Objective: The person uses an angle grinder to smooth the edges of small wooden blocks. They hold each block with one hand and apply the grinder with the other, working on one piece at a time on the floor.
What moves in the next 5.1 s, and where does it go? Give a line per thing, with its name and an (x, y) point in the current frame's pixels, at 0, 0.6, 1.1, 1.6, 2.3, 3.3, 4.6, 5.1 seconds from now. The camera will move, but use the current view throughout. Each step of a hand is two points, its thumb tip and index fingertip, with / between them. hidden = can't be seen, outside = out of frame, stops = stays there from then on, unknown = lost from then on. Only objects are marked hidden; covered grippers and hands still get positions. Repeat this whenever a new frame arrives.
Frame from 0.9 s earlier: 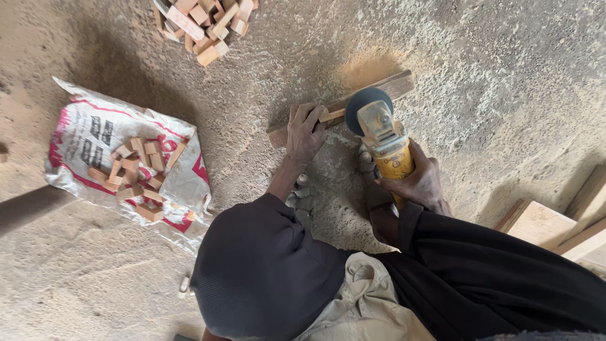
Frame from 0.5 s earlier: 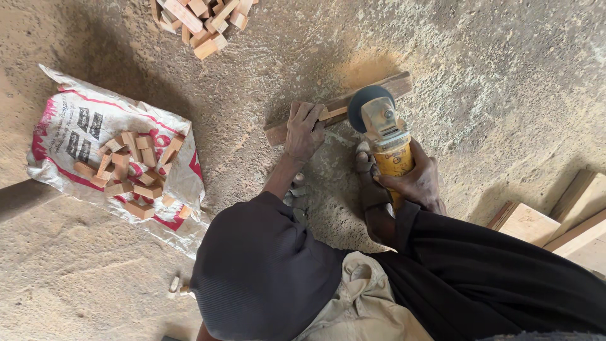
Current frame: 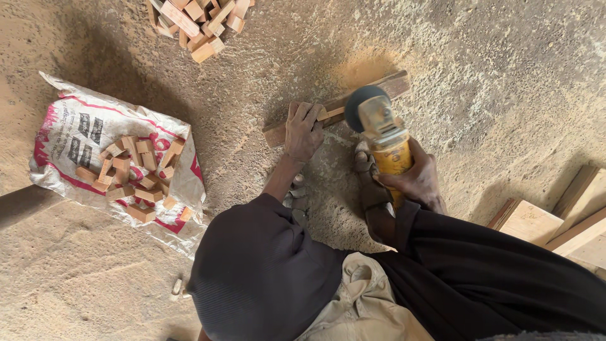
yellow angle grinder: (386, 141) (386, 145) (392, 144) (392, 144) (386, 148) (392, 146) (422, 142) (422, 142)
small wooden block: (330, 113) (327, 115) (329, 113) (328, 114) (326, 115) (328, 116) (237, 30) (237, 30)
left hand: (319, 120)/(321, 103) (314, 121)/(320, 105) (316, 117)/(318, 102) (314, 119)/(318, 101) (316, 118)/(322, 104) (320, 117)/(326, 104) (214, 25)/(213, 4) (238, 36)/(230, 14)
right hand: (379, 176)/(393, 140) (381, 184)/(390, 149) (383, 182)/(393, 149) (385, 182)/(392, 147) (383, 190)/(392, 154) (387, 185)/(395, 150) (407, 175)/(419, 151) (408, 174)/(419, 151)

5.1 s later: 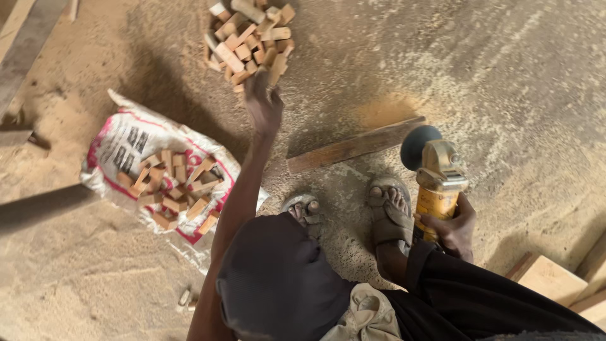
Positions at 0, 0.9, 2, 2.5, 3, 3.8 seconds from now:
yellow angle grinder: (437, 185) (453, 164) (424, 167) (429, 169) (452, 182) (441, 165)
left hand: (275, 73)/(270, 55) (410, 229)/(423, 195) (395, 219)/(394, 198) (401, 224)/(385, 193) (364, 204)/(368, 180) (324, 116)/(333, 89)
right hand: (422, 214)/(434, 193) (442, 175)/(450, 157) (422, 165)/(418, 156) (428, 165)/(425, 158) (427, 224)/(440, 194) (395, 261)/(406, 248)

